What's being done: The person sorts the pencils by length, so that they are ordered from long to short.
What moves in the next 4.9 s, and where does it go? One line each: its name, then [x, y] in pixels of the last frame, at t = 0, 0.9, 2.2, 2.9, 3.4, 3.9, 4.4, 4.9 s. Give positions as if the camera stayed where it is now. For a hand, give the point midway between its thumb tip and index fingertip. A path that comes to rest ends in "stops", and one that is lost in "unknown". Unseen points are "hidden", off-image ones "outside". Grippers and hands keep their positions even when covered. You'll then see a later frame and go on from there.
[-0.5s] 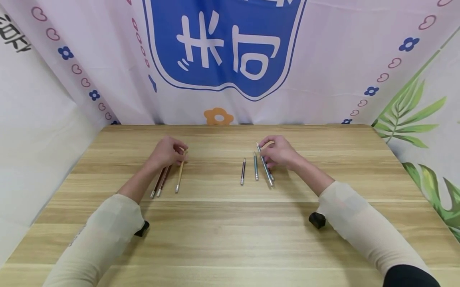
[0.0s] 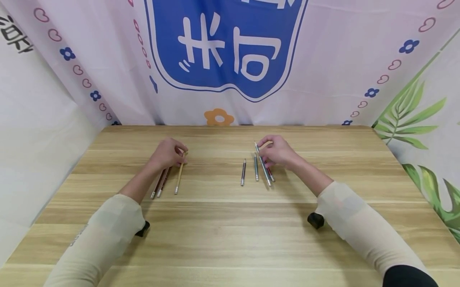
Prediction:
long blue pencil: [263, 164] [260, 165] [239, 165] [223, 167] [212, 167] [202, 169] [195, 169] [190, 169]
right hand: [252, 150] [249, 151] [228, 152] [212, 153] [203, 154] [194, 155] [188, 155] [184, 156]

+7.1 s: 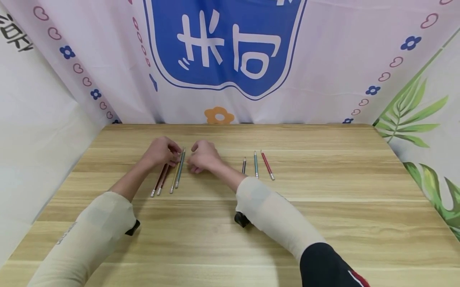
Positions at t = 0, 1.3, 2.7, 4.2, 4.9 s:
left hand: [174, 156] [199, 152] [247, 154] [264, 154] [265, 154]
right hand: [185, 156] [226, 151] [261, 150] [275, 148] [272, 150]

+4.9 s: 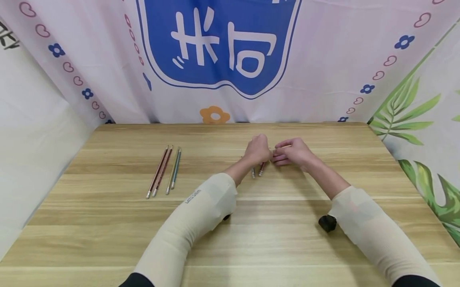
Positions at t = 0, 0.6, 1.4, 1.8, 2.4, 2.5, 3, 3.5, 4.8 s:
short red pencil: [264, 163] [263, 160] [253, 153] [245, 150] [228, 150] [226, 150] [219, 153] [212, 155] [196, 161]
short blue pencil: [253, 172] [253, 172] [253, 172] [253, 172] [253, 172] [253, 172] [258, 165] [258, 165] [250, 163]
left hand: [261, 153] [263, 152] [251, 144] [242, 141] [226, 141] [224, 141] [217, 143] [210, 145] [193, 151]
right hand: [268, 149] [265, 150] [256, 148] [250, 152] [244, 154] [244, 154] [247, 152] [247, 153] [240, 151]

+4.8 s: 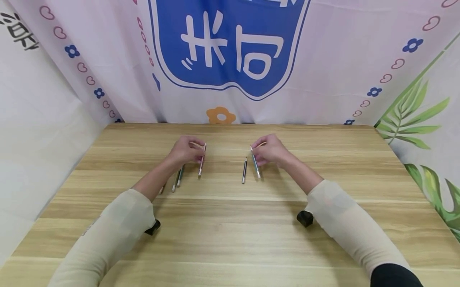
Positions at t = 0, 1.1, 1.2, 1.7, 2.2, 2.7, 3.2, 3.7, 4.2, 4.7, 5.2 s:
short red pencil: [203, 159] [197, 164] [197, 165] [195, 166] stops
short blue pencil: [255, 162] [240, 163] [240, 163] [238, 162] [235, 163] [231, 164] [227, 164] [221, 164] [215, 164] [210, 165] [208, 165]
left hand: [199, 150] [194, 156] [193, 156] stops
right hand: [246, 151] [231, 152] [230, 152] [229, 152] [226, 153] [222, 153] [218, 154] [212, 155] [206, 154] [202, 154] [200, 154]

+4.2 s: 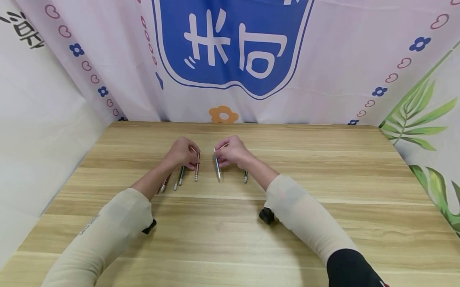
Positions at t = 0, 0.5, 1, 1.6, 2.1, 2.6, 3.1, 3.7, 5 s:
short blue pencil: [217, 163] [212, 164] [210, 163] stops
right hand: [208, 153] [204, 153] [202, 153] [201, 152] [202, 153] [202, 154] [201, 155] [201, 152] [237, 151]

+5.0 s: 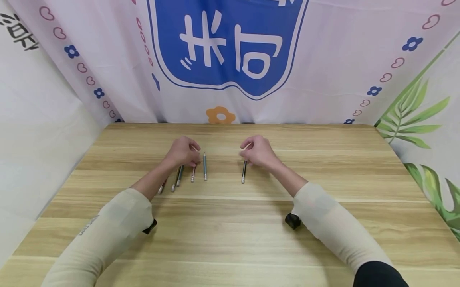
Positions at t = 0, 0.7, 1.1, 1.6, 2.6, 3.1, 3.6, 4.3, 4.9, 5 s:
short black pencil: [244, 171] [244, 171] [242, 171] [245, 170] [245, 170] [244, 168] [243, 166] [239, 162] [235, 161] [234, 161]
left hand: [193, 155] [200, 153] [201, 155] stops
right hand: [234, 152] [241, 157] [236, 158] [238, 160] [237, 158] [237, 156] [235, 154] [232, 152] [228, 151] [227, 151]

